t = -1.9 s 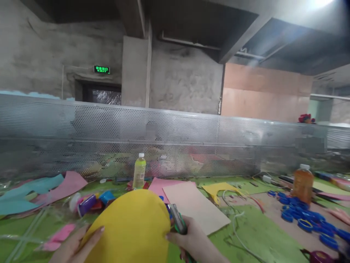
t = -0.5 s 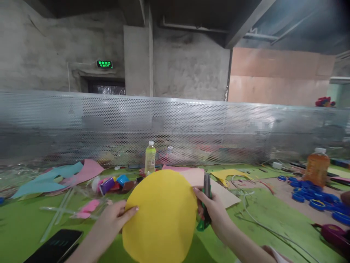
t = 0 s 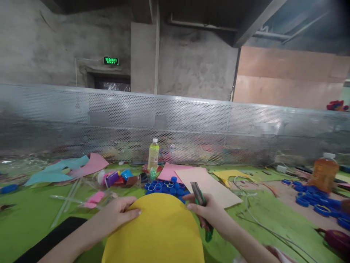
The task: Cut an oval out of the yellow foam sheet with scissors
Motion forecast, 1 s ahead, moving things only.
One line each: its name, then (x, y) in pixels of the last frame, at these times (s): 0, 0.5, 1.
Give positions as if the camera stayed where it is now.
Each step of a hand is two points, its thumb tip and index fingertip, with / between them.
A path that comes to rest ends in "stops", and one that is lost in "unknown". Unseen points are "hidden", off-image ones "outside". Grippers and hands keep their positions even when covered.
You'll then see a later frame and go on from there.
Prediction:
yellow foam oval: (155, 234) (160, 216) (152, 223)
left hand: (144, 213)/(139, 218) (141, 194)/(142, 194) (139, 191)/(138, 196)
right hand: (185, 205)/(184, 202) (188, 196)/(191, 199) (190, 196)/(191, 203)

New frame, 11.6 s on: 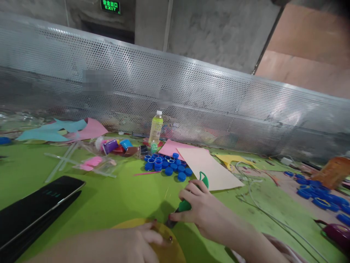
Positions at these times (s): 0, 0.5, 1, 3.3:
yellow foam oval: hidden hidden (168, 238) (158, 228)
green utility knife: (185, 205) (187, 200) (191, 187) (198, 194)
right hand: (184, 215)/(165, 218) (186, 207)/(168, 211) (191, 195)/(173, 189) (181, 200)/(187, 201)

